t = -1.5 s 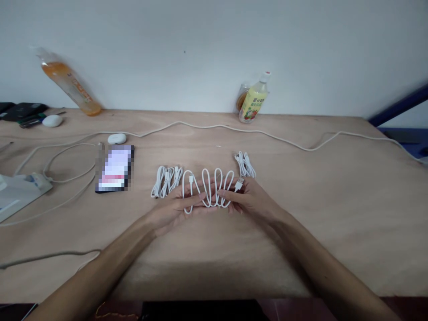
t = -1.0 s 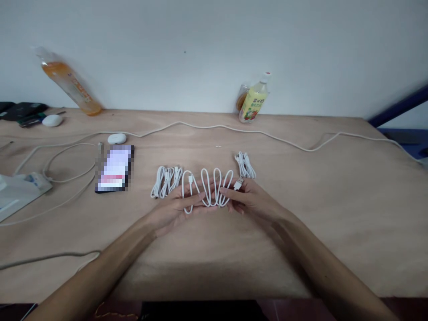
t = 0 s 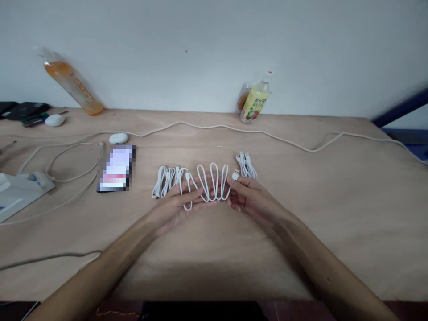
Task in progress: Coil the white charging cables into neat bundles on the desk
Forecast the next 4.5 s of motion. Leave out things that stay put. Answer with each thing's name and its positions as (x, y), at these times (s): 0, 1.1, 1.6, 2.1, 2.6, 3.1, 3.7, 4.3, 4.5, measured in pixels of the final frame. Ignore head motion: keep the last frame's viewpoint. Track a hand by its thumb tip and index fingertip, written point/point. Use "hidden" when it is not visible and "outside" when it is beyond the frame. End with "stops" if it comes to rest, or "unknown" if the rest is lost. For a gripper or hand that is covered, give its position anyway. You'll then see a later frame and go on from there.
left hand: (207, 190)/(212, 171) (207, 189)/(212, 171) (206, 190)/(211, 174) (206, 189)/(212, 179) (205, 187)/(212, 178) (204, 187)/(211, 171) (201, 185)/(215, 170) stops

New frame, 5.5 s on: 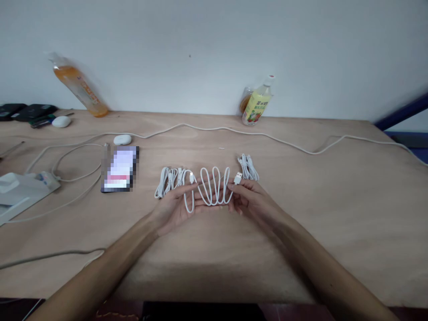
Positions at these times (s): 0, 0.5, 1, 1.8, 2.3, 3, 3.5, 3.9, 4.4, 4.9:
white USB charging cable: (211, 188) (210, 187) (210, 185) (210, 191) (211, 194) (212, 196) (211, 196) (211, 199) (211, 200) (214, 194)
left hand: (202, 184)/(218, 173) (198, 177)/(216, 171) (188, 167)/(217, 171) (209, 185)/(218, 182) (216, 190)/(217, 188) (214, 191)/(207, 188) (215, 193)/(206, 187) (216, 193)/(206, 191) (212, 191)/(206, 187) (213, 188)/(207, 182)
right hand: (222, 185)/(227, 198) (223, 183)/(216, 180) (222, 184)/(216, 174) (222, 184)/(225, 169) (216, 193)/(224, 193) (217, 195)/(216, 197) (215, 194)/(218, 200) (215, 194)/(218, 200) (217, 195)/(220, 200) (221, 188)/(223, 194)

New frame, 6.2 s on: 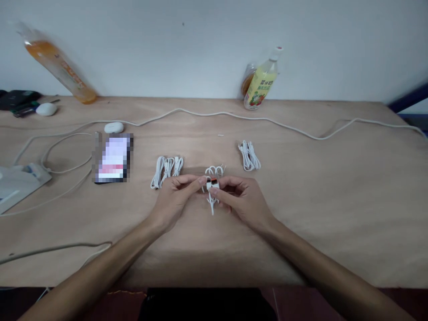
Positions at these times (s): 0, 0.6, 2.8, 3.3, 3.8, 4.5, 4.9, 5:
left hand: (211, 178)/(211, 184) (213, 185)/(216, 183) stops

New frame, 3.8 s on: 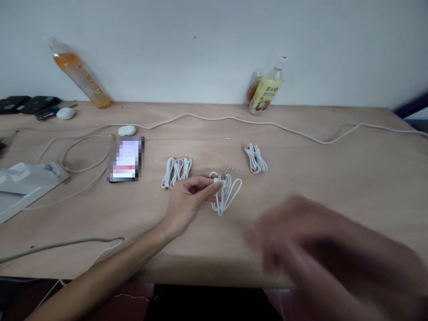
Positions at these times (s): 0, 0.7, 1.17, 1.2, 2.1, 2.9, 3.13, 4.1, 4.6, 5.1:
right hand: (248, 232)/(249, 246) (222, 185)/(222, 186) (225, 185)/(224, 185) (225, 185)/(224, 185) (224, 186)/(222, 184) (223, 187)/(222, 185) stops

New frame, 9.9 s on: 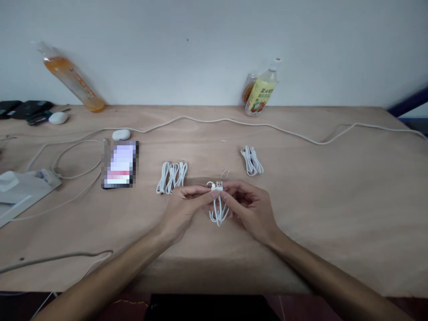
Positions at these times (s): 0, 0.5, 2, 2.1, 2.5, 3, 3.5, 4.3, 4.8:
white USB charging cable: (218, 203) (218, 203) (221, 198) (220, 197) (214, 190) (220, 201) (217, 198) (222, 204) (223, 205)
left hand: (223, 192)/(220, 193) (222, 192)/(220, 192) (220, 188)/(216, 189) (218, 186)/(215, 187) (211, 177)/(207, 179) (221, 190)/(216, 188) (218, 189)/(216, 188) (222, 194)/(220, 193) (222, 195)/(221, 192)

